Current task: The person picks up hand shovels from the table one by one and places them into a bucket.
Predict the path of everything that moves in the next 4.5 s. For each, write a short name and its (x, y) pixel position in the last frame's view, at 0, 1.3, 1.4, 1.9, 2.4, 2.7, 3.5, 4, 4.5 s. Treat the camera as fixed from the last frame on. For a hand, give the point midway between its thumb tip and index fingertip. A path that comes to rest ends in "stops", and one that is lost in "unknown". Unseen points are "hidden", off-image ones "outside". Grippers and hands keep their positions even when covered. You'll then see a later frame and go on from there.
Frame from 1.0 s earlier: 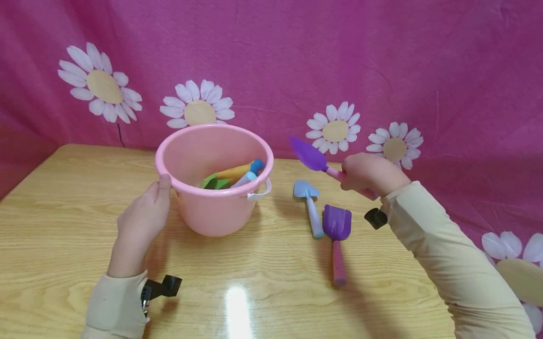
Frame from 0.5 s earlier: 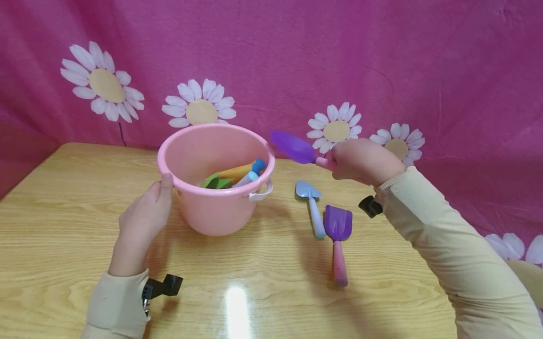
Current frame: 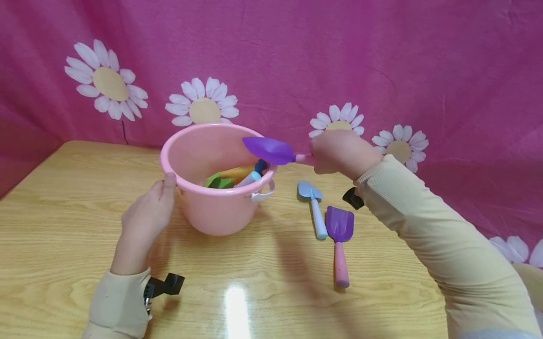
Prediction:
purple pointed trowel with pink handle: (293, 157) (244, 171) (237, 178) hidden hidden hidden hidden hidden hidden
light blue trowel: (316, 206) (316, 206) (316, 206) (316, 206) (316, 206) (316, 206) (316, 206) (316, 206) (327, 198)
right hand: (319, 164) (257, 164) (257, 162) (271, 169) (291, 172) (306, 181) (327, 199) (325, 210) (321, 210)

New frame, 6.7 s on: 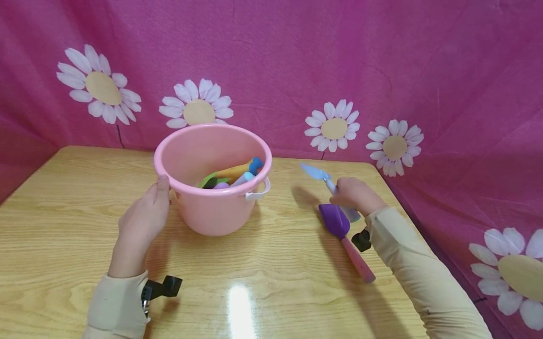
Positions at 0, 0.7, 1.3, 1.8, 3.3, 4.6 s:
light blue trowel: (330, 186) (325, 164) (305, 150) (288, 148) (243, 161) (223, 177)
right hand: (337, 197) (334, 176) (319, 163) (307, 160) (269, 160) (267, 172)

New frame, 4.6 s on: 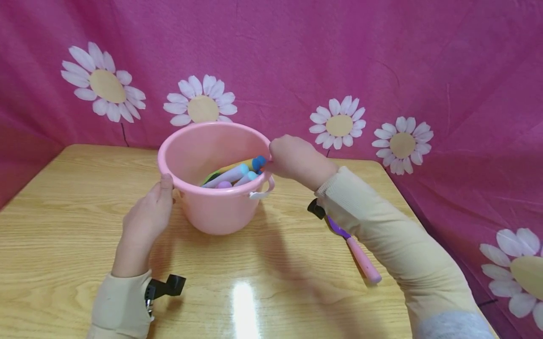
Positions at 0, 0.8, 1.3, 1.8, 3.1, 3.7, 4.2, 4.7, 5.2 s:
purple square shovel with pink handle: (350, 239) (350, 239) (350, 239) (350, 239) (352, 217) (354, 218) (363, 202) (362, 176) (345, 155)
left hand: (176, 177) (177, 177) (176, 176) (176, 176) (188, 168) (188, 169) (189, 170) (188, 168) (185, 164)
right hand: (273, 167) (305, 170) (318, 174) (330, 184) (356, 218) (357, 227) (365, 212) (366, 188) (353, 167)

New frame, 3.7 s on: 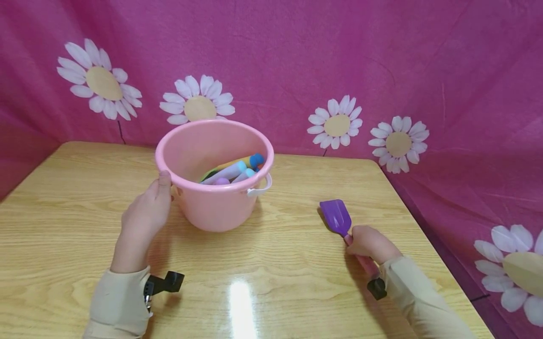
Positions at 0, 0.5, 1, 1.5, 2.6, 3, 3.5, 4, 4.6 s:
purple square shovel with pink handle: (346, 237) (356, 222) (356, 197) (340, 175) (306, 158) (294, 150) (268, 150) (248, 150) hidden
right hand: (351, 245) (361, 230) (363, 206) (350, 182) (320, 164) (312, 154) (295, 150) (271, 148) unknown

